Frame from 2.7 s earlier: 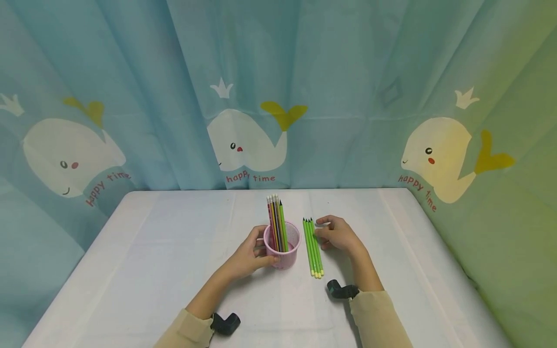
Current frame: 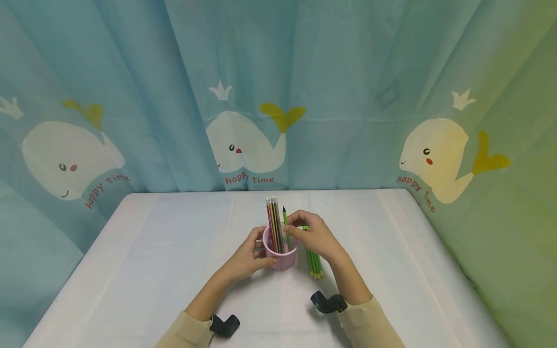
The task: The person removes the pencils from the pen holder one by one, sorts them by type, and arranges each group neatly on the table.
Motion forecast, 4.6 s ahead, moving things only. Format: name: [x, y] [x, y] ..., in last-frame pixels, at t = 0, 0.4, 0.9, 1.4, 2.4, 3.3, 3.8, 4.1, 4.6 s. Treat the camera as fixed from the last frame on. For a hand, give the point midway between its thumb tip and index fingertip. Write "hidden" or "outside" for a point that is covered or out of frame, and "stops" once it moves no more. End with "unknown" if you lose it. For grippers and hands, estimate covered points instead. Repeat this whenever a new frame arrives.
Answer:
green pencil: [287, 230] [290, 227] [293, 223] [299, 218] [314, 208] [328, 206] [330, 212] [331, 216] [330, 225]
right hand: [285, 227] [289, 223] [292, 219] [299, 216] [317, 206] [328, 202] [330, 204] [330, 206] [328, 213]

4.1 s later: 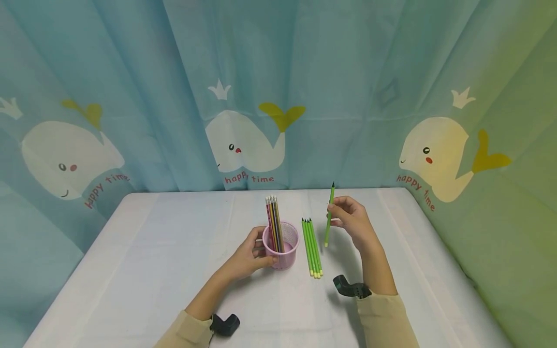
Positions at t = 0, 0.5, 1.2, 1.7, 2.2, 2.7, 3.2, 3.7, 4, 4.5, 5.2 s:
green pencil: [330, 215] [329, 224] [324, 237] [322, 243] [318, 246] [320, 262] stops
red pencil: [269, 225] [269, 225] [269, 225] [269, 225] [269, 225] [269, 225] [269, 225] [269, 225] [270, 218] [267, 218] [260, 214]
left hand: [274, 245] [274, 245] [274, 245] [274, 244] [274, 245] [274, 245] [273, 240] [267, 213] [275, 215] [269, 217] [261, 209]
right hand: [330, 205] [328, 212] [322, 224] [319, 231] [318, 232] [306, 225] [285, 240] stops

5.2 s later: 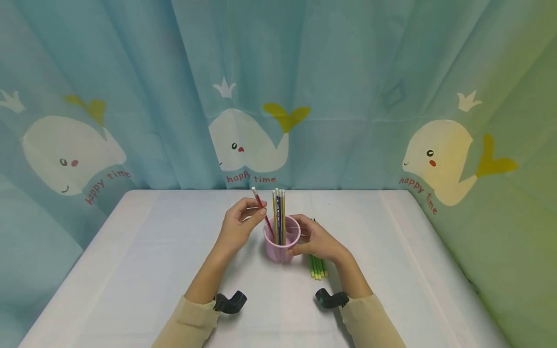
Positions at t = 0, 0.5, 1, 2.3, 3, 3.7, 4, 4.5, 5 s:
red pencil: [265, 215] [257, 208] [249, 211] [244, 225] [236, 241] stops
left hand: [264, 209] [257, 204] [248, 202] [244, 212] [239, 225] [241, 223] [252, 216] [276, 225] [277, 224]

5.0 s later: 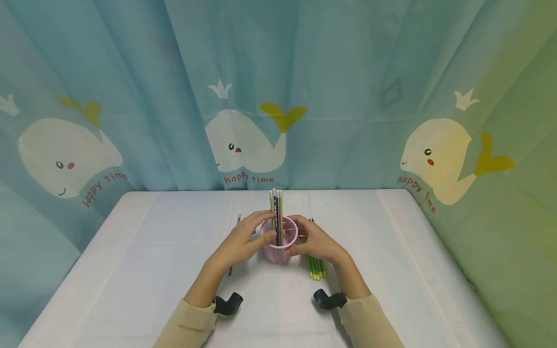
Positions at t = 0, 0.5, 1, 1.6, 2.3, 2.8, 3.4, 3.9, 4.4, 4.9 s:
yellow pencil: [272, 217] [272, 219] [269, 214] [254, 209] [232, 202] [213, 201] [213, 207] [220, 216] [224, 230] [225, 236]
left hand: [275, 225] [273, 222] [269, 215] [254, 205] [224, 192] [205, 187] [206, 191] [218, 199] [226, 210] [229, 218]

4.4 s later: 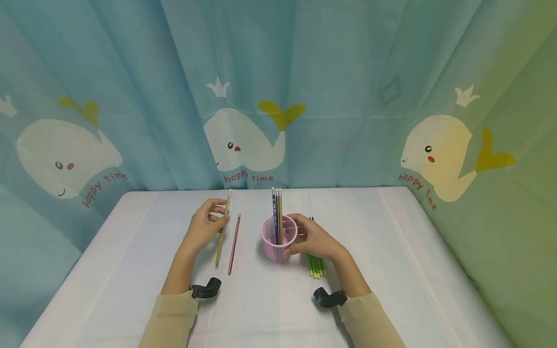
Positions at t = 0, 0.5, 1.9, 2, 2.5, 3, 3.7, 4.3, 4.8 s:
yellow pencil: [223, 229] [224, 235] [226, 249] stops
left hand: [226, 210] [228, 218] [230, 223] [231, 220] [249, 211] [273, 224] [278, 226] [275, 221] [272, 219]

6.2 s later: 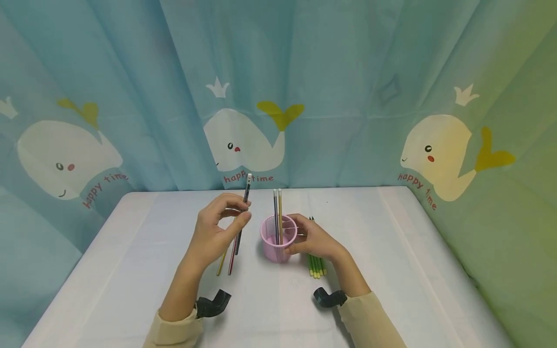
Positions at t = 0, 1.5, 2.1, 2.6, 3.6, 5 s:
dark blue pencil: [243, 215] [217, 223] [218, 230] [218, 234] [220, 243] [218, 264]
left hand: [247, 213] [220, 207] [223, 214] [222, 217] [226, 225] [250, 214]

